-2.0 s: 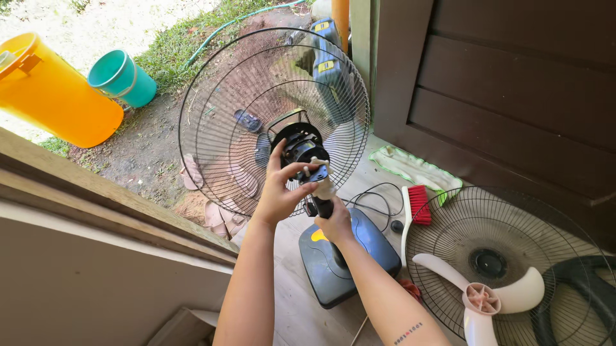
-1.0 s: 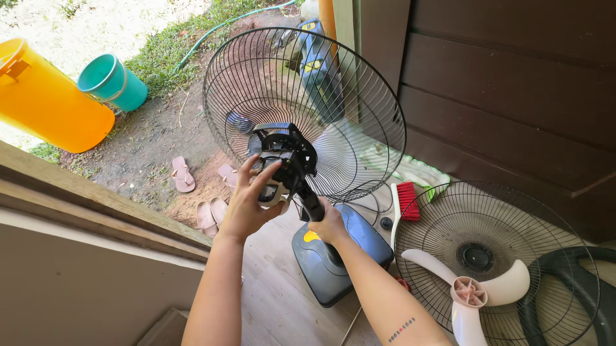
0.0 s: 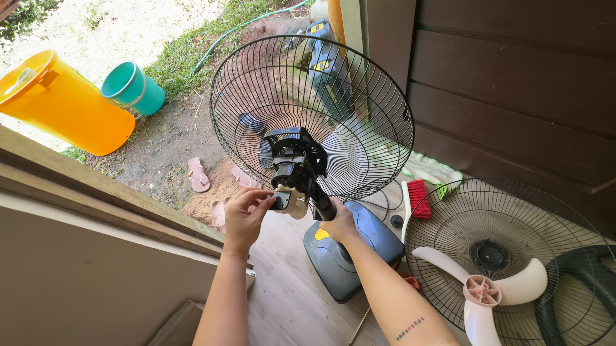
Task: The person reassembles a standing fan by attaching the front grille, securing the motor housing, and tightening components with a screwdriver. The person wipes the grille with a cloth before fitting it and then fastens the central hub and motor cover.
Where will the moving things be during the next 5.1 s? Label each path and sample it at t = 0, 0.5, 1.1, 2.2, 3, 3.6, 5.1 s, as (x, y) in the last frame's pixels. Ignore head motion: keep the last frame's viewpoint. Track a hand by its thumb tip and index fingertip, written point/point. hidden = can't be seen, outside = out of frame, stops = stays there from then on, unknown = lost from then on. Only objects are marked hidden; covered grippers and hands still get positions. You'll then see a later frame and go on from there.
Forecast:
black standing fan with rear wire grille: (297, 169) (297, 167) (299, 171) (300, 167) (296, 159) (297, 157) (295, 162)
left hand: (271, 199)/(270, 194) (268, 189)/(266, 187) (309, 189)/(306, 188) (313, 169)/(304, 163) (298, 175)/(297, 145) (311, 174)/(297, 135) (307, 179)/(294, 143)
right hand: (322, 224)/(326, 205) (322, 223)/(326, 205) (316, 225)/(322, 205) (312, 200)/(326, 160) (321, 182)/(324, 152) (329, 175)/(329, 147) (329, 191)/(323, 158)

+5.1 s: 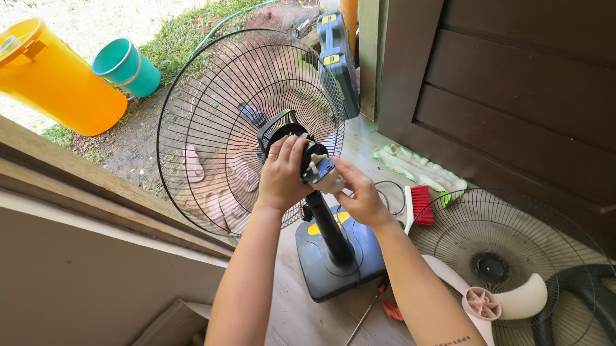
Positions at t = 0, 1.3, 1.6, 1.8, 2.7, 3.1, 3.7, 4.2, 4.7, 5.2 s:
black standing fan with rear wire grille: (303, 159) (316, 167) (310, 162) (301, 163) (295, 159) (294, 156) (296, 156) (296, 154) (287, 154) (284, 150)
left hand: (315, 177)/(304, 138) (321, 190)/(321, 158) (307, 184)/(310, 150) (291, 199)/(295, 150) (293, 198)/(280, 158) (293, 196)/(276, 183) (291, 194)/(298, 175) (285, 195)/(293, 173) (270, 193)/(278, 174) (282, 190)/(271, 171)
right hand: (336, 191)/(333, 156) (340, 219)/(336, 200) (336, 214)/(338, 190) (331, 210)/(333, 187) (327, 208)/(327, 186) (327, 207)/(328, 186) (329, 207)/(331, 184) (329, 206)/(330, 184) (325, 206)/(326, 183) (325, 201)/(323, 181)

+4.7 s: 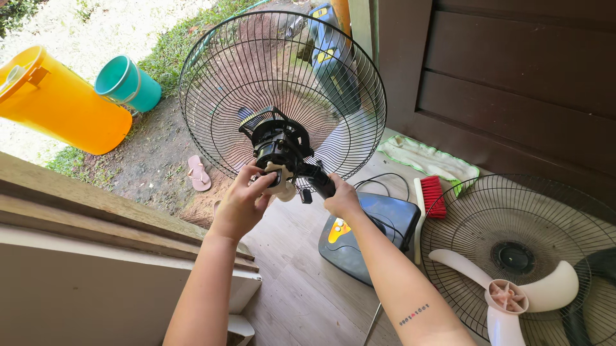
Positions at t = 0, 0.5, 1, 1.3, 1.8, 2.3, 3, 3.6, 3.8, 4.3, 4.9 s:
black standing fan with rear wire grille: (284, 154) (280, 150) (283, 149) (285, 149) (287, 151) (280, 148) (279, 148) (282, 142) (282, 144) (282, 146) (275, 167)
left hand: (268, 193)/(274, 174) (280, 190)/(267, 172) (289, 176)/(262, 168) (294, 176)/(258, 163) (302, 172)/(268, 156) (284, 180)/(263, 157) (282, 183)/(264, 157) (284, 175)/(272, 159) (280, 177)/(272, 164) (288, 180)/(278, 162) (284, 202)/(280, 178)

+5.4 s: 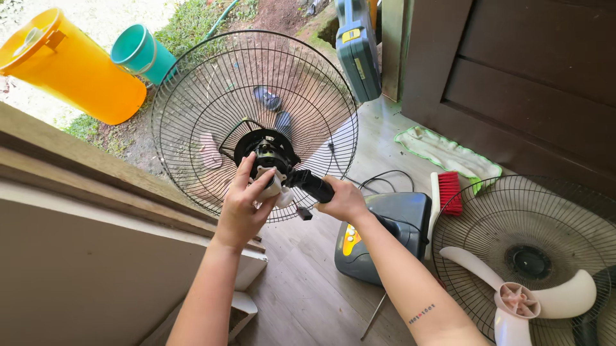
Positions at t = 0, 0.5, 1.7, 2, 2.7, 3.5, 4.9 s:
black standing fan with rear wire grille: (271, 161) (273, 166) (287, 171) (283, 172) (284, 172) (313, 154) (378, 132)
left hand: (273, 197)/(273, 169) (269, 210)/(275, 178) (297, 188)/(294, 150) (295, 188)/(290, 149) (298, 187)/(294, 146) (341, 132)/(331, 114) (304, 132)/(237, 92)
right hand: (321, 203)/(321, 181) (326, 205)/(324, 184) (334, 199)/(335, 176) (336, 198)/(333, 174) (337, 197)/(334, 174) (353, 189)/(355, 164) (411, 134)/(423, 106)

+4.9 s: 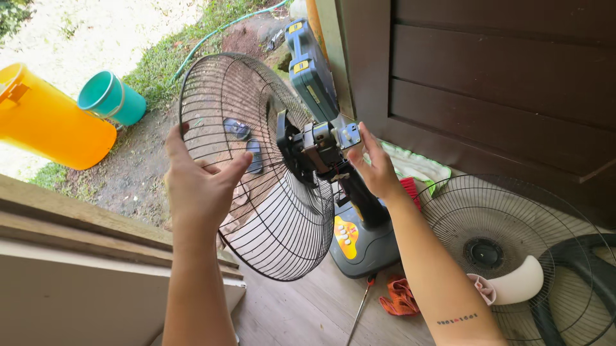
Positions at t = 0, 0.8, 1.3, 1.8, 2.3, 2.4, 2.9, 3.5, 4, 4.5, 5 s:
black standing fan with rear wire grille: (321, 152) (312, 150) (298, 156) (283, 166) (287, 169) (288, 169) (287, 168) (284, 165) (290, 160) (291, 162) (270, 181)
left hand: (247, 158)/(184, 129) (239, 161)/(180, 131) (210, 176)/(158, 143) (189, 190)/(140, 153) (190, 197)/(141, 157) (191, 196)/(142, 158) (185, 194)/(139, 157) (185, 192)/(139, 158) (203, 186)/(152, 153) (206, 194)/(153, 158) (174, 206)/(124, 173)
right hand: (354, 151)/(362, 126) (349, 148)/(357, 118) (335, 166)/(340, 129) (315, 179)/(316, 140) (315, 179)/(320, 142) (316, 179)/(322, 142) (325, 176)/(325, 144) (315, 179)/(314, 151) (324, 162)/(329, 131) (319, 167)/(332, 136) (281, 176)/(295, 147)

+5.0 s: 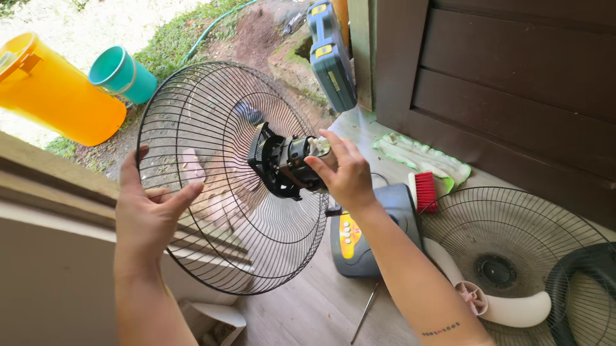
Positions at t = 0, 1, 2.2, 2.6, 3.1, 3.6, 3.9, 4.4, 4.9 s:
black standing fan with rear wire grille: (296, 163) (267, 176) (264, 186) (266, 192) (264, 192) (261, 195) stops
left hand: (198, 185)/(149, 148) (170, 192)/(122, 153) (165, 230)/(123, 188) (165, 228)/(111, 187) (166, 223)/(114, 205) (281, 213)/(255, 179) (271, 211)/(254, 180) (277, 211)/(261, 186) (274, 208)/(262, 183)
right hand: (308, 159)/(323, 129) (289, 182)/(293, 154) (301, 192)/(294, 158) (299, 203)/(284, 170) (290, 198)/(281, 169) (286, 202)/(277, 171) (285, 197)/(271, 174) (287, 185)/(272, 176) (288, 222)/(276, 176)

